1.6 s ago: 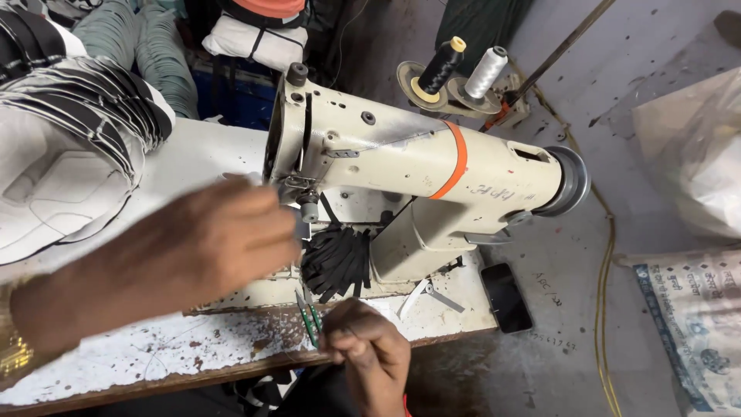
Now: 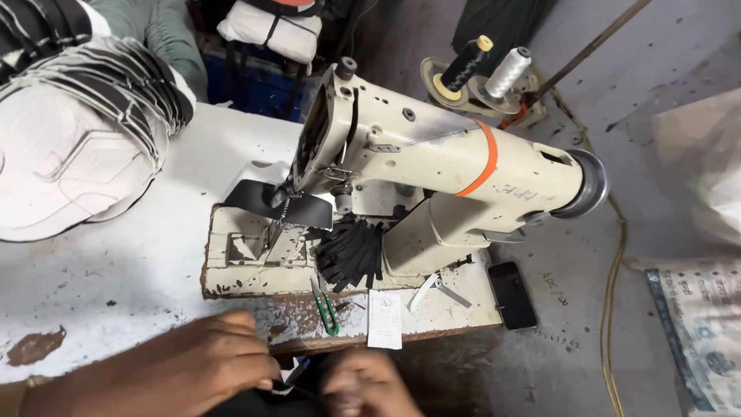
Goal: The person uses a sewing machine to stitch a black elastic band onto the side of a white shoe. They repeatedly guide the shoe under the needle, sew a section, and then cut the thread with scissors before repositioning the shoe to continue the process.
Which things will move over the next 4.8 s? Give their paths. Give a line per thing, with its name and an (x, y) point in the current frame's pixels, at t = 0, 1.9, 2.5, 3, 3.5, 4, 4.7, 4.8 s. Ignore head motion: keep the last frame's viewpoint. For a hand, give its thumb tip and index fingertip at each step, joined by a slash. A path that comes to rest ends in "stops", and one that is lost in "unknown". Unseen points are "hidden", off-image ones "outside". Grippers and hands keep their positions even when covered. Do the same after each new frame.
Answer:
white and black shoe upper: (276, 197) (276, 197) (263, 204) (270, 215) (263, 214) (259, 207) stops
left hand: (254, 382)/(262, 378) (114, 225)/(121, 217) (229, 175)/(228, 174) (249, 179)/(245, 179) (254, 180)/(251, 182) (263, 182)/(266, 180) (260, 183)/(257, 183) (259, 182)/(256, 182)
right hand: (341, 384)/(333, 397) (363, 329)/(361, 294) (251, 242)/(269, 198) (255, 241)/(260, 198) (258, 235)/(264, 194) (261, 232)/(273, 191) (285, 200)/(289, 197) (286, 199)/(289, 196)

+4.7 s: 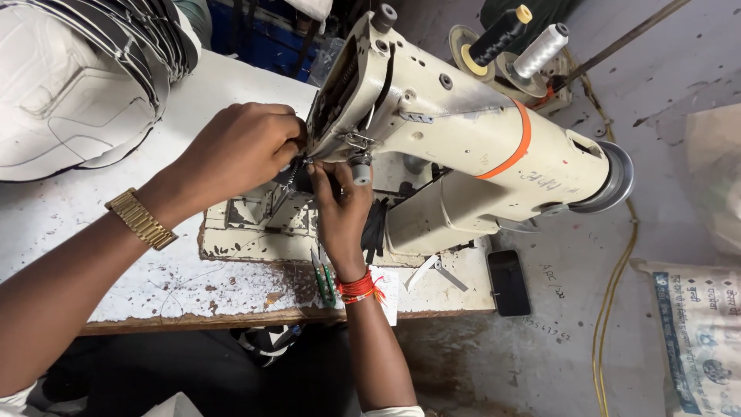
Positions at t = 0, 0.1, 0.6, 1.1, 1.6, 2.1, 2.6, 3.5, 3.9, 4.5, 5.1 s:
white and black shoe upper: (301, 176) (302, 176) (291, 176) (263, 152) stops
left hand: (293, 150)/(289, 149) (292, 149)/(288, 148) (292, 147)/(288, 146) (292, 166)/(289, 163) (312, 293)/(330, 268) (273, 290)/(273, 294) (260, 302)/(260, 304) (272, 175)/(269, 173) (278, 174)/(278, 168) stops
right hand: (316, 170)/(319, 167) (318, 169)/(320, 166) (302, 180)/(304, 170) (293, 215)/(297, 205) (310, 327)/(315, 312) (284, 292)/(290, 275) (267, 305)/(271, 288) (298, 279)/(295, 262) (301, 276)/(298, 259) stops

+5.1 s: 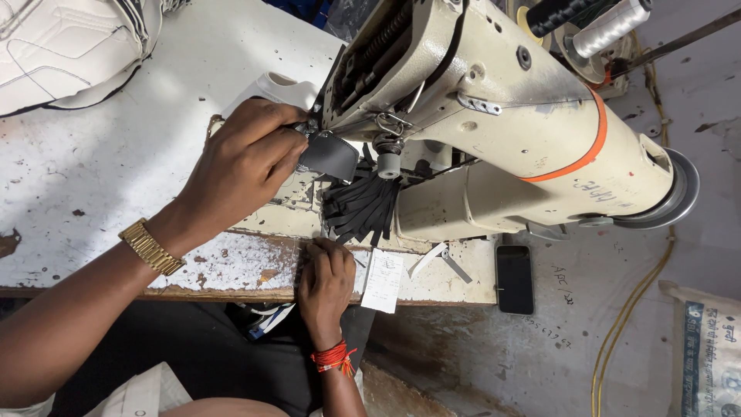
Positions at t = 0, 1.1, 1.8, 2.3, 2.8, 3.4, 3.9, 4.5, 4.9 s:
white and black shoe upper: (320, 146) (320, 146) (320, 146) (320, 146) (296, 202) (286, 196) (280, 194) (278, 172) (287, 136)
left hand: (302, 152)/(297, 145) (289, 155)/(304, 136) (304, 167)/(306, 161) (278, 108)/(280, 73) (273, 162)/(268, 141) (269, 165)/(272, 140) (270, 168)/(273, 139) (275, 146)/(268, 125) (287, 112)/(272, 93)
right hand: (311, 264)/(311, 247) (316, 154)/(321, 142) (287, 285)/(285, 291) (336, 226)/(348, 191) (325, 214)/(324, 181) (317, 214)/(304, 182) (320, 210)/(306, 180) (321, 205)/(315, 171) (329, 180)/(325, 144)

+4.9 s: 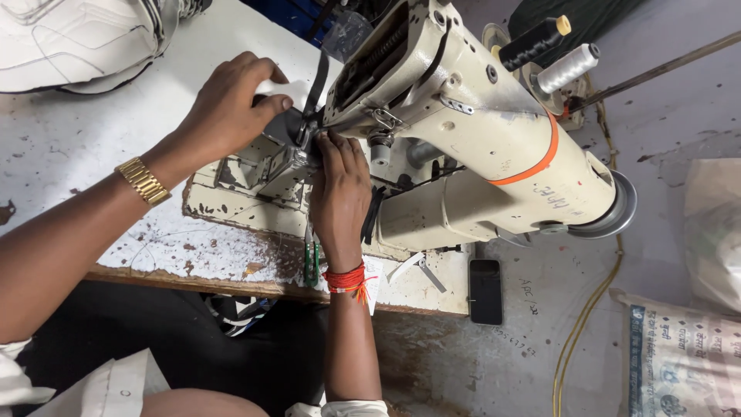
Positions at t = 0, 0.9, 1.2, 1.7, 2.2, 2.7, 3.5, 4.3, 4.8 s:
white and black shoe upper: (292, 118) (286, 116) (286, 116) (286, 116) (286, 116) (286, 116) (298, 65) (331, 65) (337, 60)
white and black shoe upper: hidden outside outside (209, 310) (266, 229) (284, 172) (277, 156) stops
green thread snips: (310, 257) (310, 257) (310, 257) (310, 257) (310, 257) (310, 257) (310, 257) (395, 195) (373, 136)
left hand: (289, 104)/(276, 87) outside outside (201, 344)/(214, 314) (257, 226)/(243, 218) (284, 156)/(278, 148) (286, 113)/(286, 94) (315, 79)/(310, 48) (321, 74)/(310, 45)
right hand: (323, 165)/(321, 133) (314, 258)/(311, 241) (314, 260)/(314, 244) (210, 361)/(228, 311) (301, 228)/(302, 208) (320, 166)/(318, 152) (339, 136)/(341, 138) (381, 206)/(395, 187) (370, 150)/(370, 148)

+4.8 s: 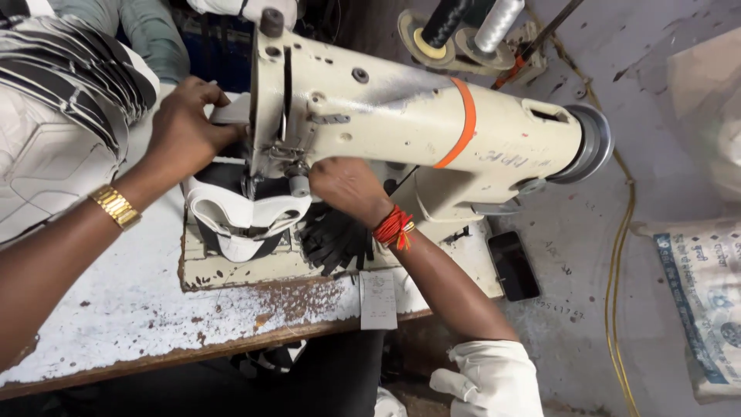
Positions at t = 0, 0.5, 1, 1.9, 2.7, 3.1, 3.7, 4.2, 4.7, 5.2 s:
white and black shoe upper: (234, 118) (193, 64) hidden hidden hidden hidden hidden hidden hidden hidden
white and black shoe upper: (245, 211) (245, 211) (245, 211) (245, 211) (245, 211) (235, 226) (237, 228) (239, 227) (238, 228) (231, 224)
green thread snips: (310, 171) (351, 232) (308, 306) stops
black elastic strip: hidden hidden hidden (316, 273) (237, 341) (238, 270) (236, 260) (230, 258) (229, 251) (207, 259)
left hand: (243, 132)/(223, 110) (189, 109)/(148, 50) (155, 283)/(131, 268) (223, 313)/(224, 302) (225, 323)/(227, 326) (217, 209)/(210, 172) (225, 218)/(220, 190) (227, 215)/(227, 187) (224, 214)/(221, 186) (221, 208)/(225, 182)
right hand: (320, 183)/(321, 181) (337, 226)/(346, 200) (316, 251)/(320, 239) (329, 266)/(324, 266) (251, 300)/(242, 285) (239, 250)/(232, 229) (241, 246)/(231, 225) (234, 243)/(222, 223) (234, 247)/(221, 223) (224, 253)/(209, 223)

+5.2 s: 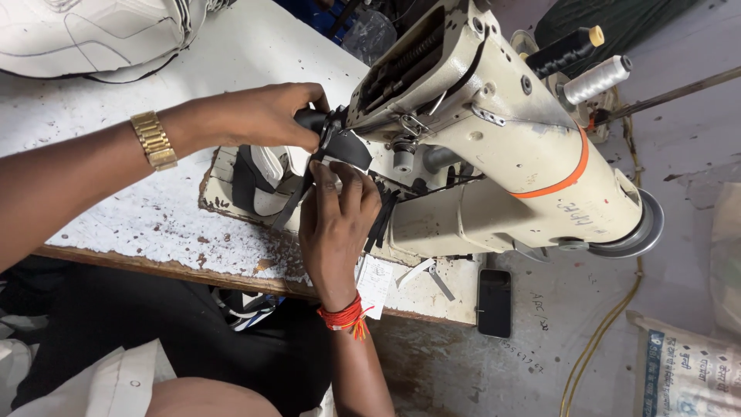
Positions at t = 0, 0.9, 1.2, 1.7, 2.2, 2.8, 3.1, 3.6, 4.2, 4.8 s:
black elastic strip: (299, 195) (321, 175) (318, 168) (299, 187) (302, 178) (305, 173) (306, 173) (328, 154) (325, 151) (329, 145)
sewing machine handwheel: (643, 226) (643, 226) (643, 226) (643, 226) (643, 226) (643, 226) (643, 226) (643, 226) (624, 230) (625, 237)
left hand: (315, 148)/(320, 123) (311, 150)/(323, 123) (314, 150)/(325, 120) (313, 151)/(323, 125) (314, 134)/(323, 108) (313, 123)/(323, 94) (312, 120)/(320, 93) (300, 175)/(298, 153) (295, 160)/(283, 138) (284, 132)/(260, 114)
right hand: (313, 194)/(317, 162) (326, 176)/(326, 160) (322, 183)/(322, 168) (310, 204)/(313, 170) (317, 197)/(315, 156) (315, 197)/(318, 151) (318, 201)/(318, 154) (493, 249)/(522, 230) (652, 202)/(637, 209) (653, 196)/(633, 200)

